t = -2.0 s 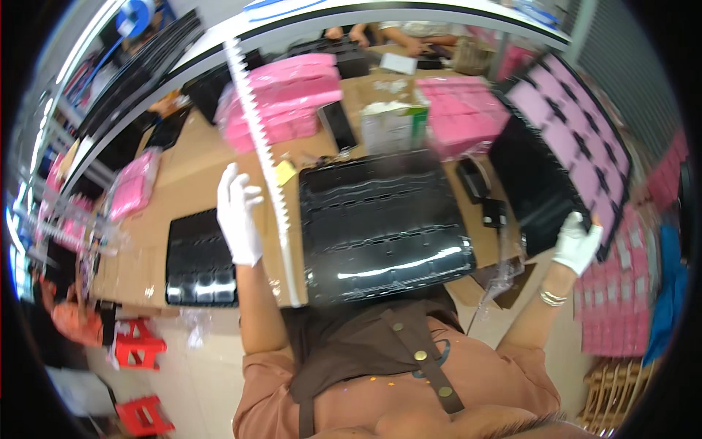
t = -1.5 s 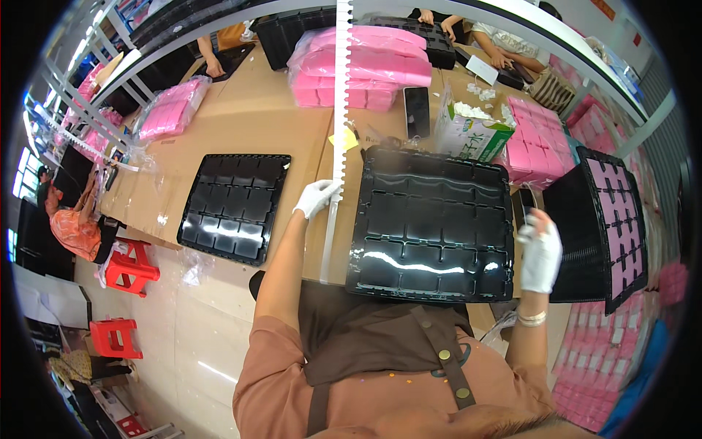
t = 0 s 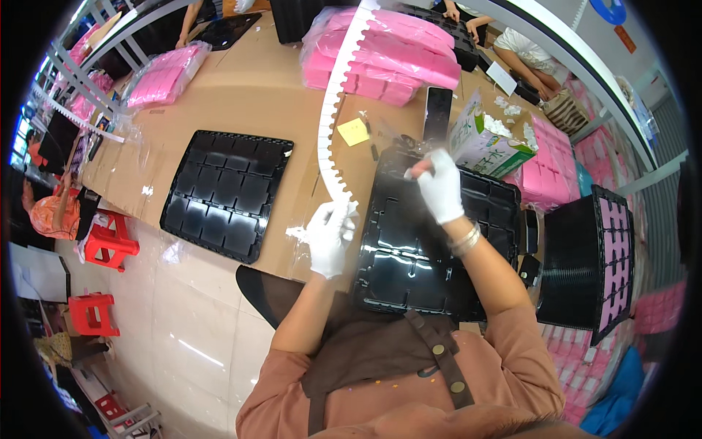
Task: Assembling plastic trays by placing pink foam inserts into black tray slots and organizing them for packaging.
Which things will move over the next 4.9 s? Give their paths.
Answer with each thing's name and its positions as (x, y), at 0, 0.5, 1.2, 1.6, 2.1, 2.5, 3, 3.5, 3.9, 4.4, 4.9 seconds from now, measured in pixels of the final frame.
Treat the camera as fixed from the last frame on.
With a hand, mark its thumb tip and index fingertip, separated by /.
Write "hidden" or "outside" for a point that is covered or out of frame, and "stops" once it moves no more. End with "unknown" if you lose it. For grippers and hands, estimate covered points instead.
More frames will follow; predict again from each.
white strip of adhesive tabs: (328, 115) (342, 122) (311, 144) (321, 149) (320, 132) (332, 142) (342, 161) (320, 168) (344, 170) (320, 179) (338, 170)
left hand: (342, 204)/(348, 204) (358, 212)/(364, 214) (331, 194)/(335, 189) (335, 201)/(343, 200) (330, 206)/(339, 202) (346, 207)/(354, 209) (362, 218)/(366, 219) (334, 216)/(342, 214) (355, 229)/(360, 230) (330, 217)/(336, 215) (345, 227)/(350, 227)
right hand: (411, 175)/(414, 177) (374, 215)/(374, 213) (384, 284)/(388, 281) (386, 264)/(391, 262) (512, 126)/(513, 125) (386, 221)/(386, 214) (376, 238)/(379, 235) (382, 267)/(386, 260) (368, 252)/(375, 249) (383, 282)/(389, 280) (371, 250)/(374, 247)

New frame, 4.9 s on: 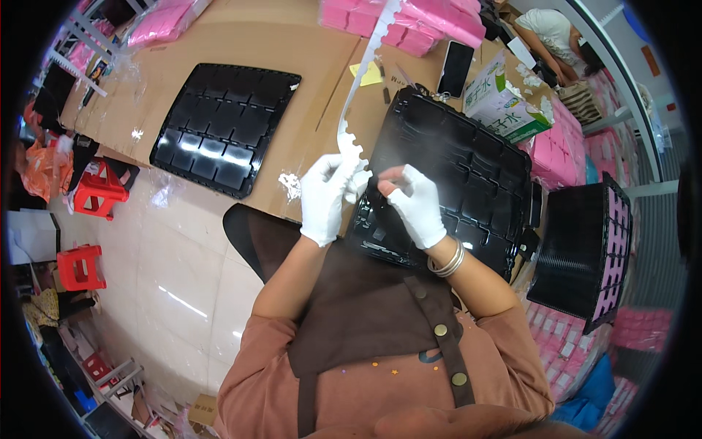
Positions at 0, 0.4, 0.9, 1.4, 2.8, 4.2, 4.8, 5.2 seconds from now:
white strip of adhesive tabs: (350, 99) (367, 66) (364, 41) (362, 51) (387, 61) (377, 51) (370, 45) (379, 48)
left hand: (351, 159)/(356, 160) (390, 135)/(393, 135) (382, 126)/(382, 126) (388, 134)/(388, 138) (414, 150)/(414, 150) (399, 134)/(401, 133) (384, 112)/(379, 107) (387, 119)/(386, 121)
right hand: (376, 189)/(379, 187) (410, 170)/(413, 167) (511, 160)/(514, 159) (519, 161)/(522, 160) (426, 165)/(425, 162) (409, 141)/(408, 138) (486, 140)/(487, 140) (484, 143)/(485, 146)

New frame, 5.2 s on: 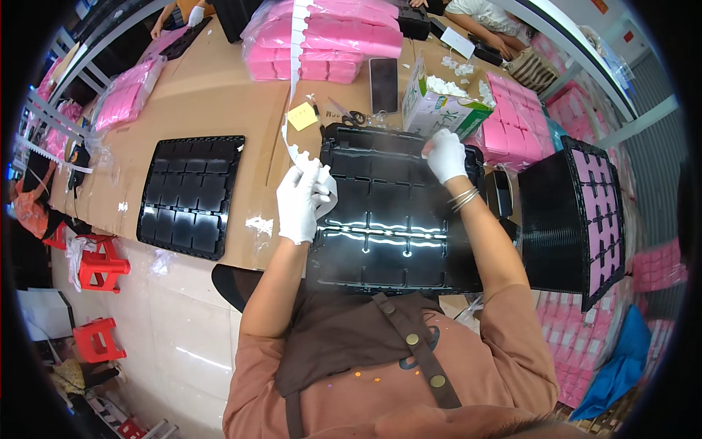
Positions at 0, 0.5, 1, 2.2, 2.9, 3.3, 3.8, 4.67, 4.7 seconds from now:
white strip of adhesive tabs: (292, 99) (311, 96) (302, 100) (318, 90) (341, 110) (314, 111) (319, 114) (338, 101) (343, 102)
left hand: (314, 164)/(318, 164) (333, 166)/(334, 161) (324, 169)/(327, 168) (348, 160)/(353, 159) (368, 152)/(368, 147) (343, 151)/(339, 144) (346, 153)/(346, 151) (363, 141)/(367, 145) (365, 139)/(368, 143)
right hand: (431, 151)/(432, 153) (386, 162)/(389, 160) (429, 150)/(430, 151) (361, 168)/(362, 164) (395, 181)/(399, 180) (388, 272)/(391, 270) (388, 268)/(392, 269) (383, 164)/(385, 163) (386, 164)/(388, 163)

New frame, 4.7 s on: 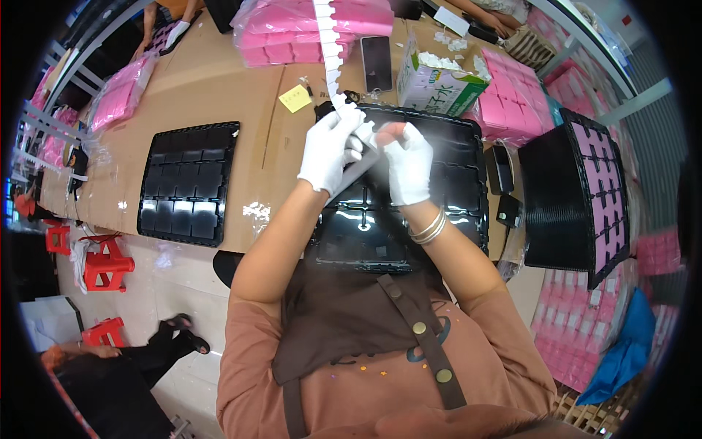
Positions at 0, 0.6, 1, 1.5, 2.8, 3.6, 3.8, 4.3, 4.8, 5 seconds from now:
white strip of adhesive tabs: (332, 79) (314, 82) (314, 81) (328, 62) (295, 61) (315, 53) stops
pink foam insert sheet: hidden hidden hidden hidden hidden (513, 88) (510, 90) (513, 95) (447, 177) (414, 183)
left hand: (355, 113)/(360, 118) (330, 112)/(333, 109) (330, 118)/(331, 114) (350, 114)/(356, 116) (283, 116)/(291, 114) (215, 209)/(222, 204) (215, 208)/(221, 203) (269, 183)/(282, 185) (384, 169)/(388, 170) (344, 171)/(346, 173)
right hand: (378, 138)/(380, 137) (429, 250)/(429, 249) (440, 239)/(444, 234) (366, 125)/(366, 124) (487, 247)/(489, 243) (494, 106)/(494, 106) (490, 110)/(492, 108) (507, 100)/(506, 101) (420, 225)/(417, 217) (481, 204)/(486, 201)

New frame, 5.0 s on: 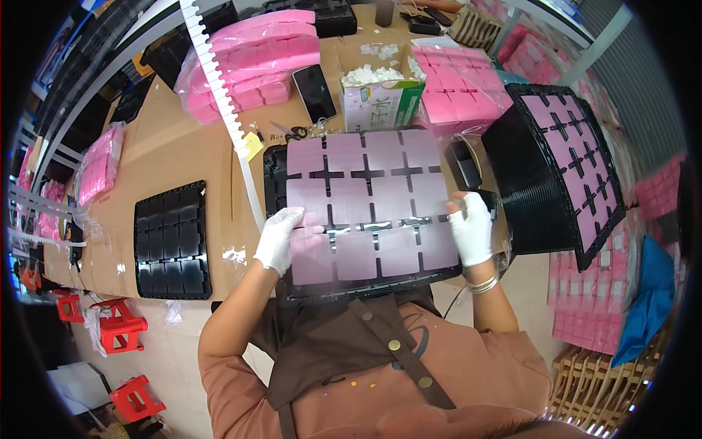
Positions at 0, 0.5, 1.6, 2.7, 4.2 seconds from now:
pink foam insert sheet: (369, 206) (360, 212) (355, 212) (353, 216) (349, 216)
left hand: (300, 210)/(304, 210) (297, 255)/(277, 222) (324, 189)/(304, 165) (354, 182)/(344, 153) (288, 304)/(291, 287)
right hand: (444, 211)/(450, 205) (440, 222)/(447, 223) (390, 174)/(402, 144) (366, 180)/(363, 152) (457, 267)/(456, 256)

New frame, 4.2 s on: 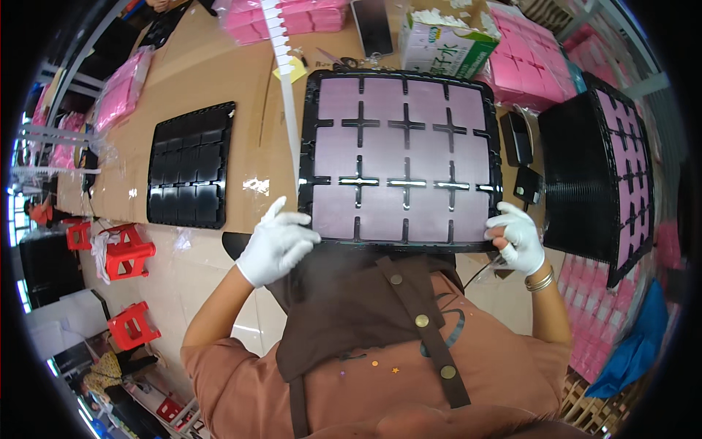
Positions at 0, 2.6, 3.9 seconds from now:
black plastic tray: (400, 157) (624, 234) hidden
pink foam insert sheet: (400, 157) (624, 234) hidden
black plastic tray: (191, 166) (192, 164) (228, 88)
left hand: (307, 246)/(313, 228) (233, 189)/(228, 182) (243, 196)/(224, 190)

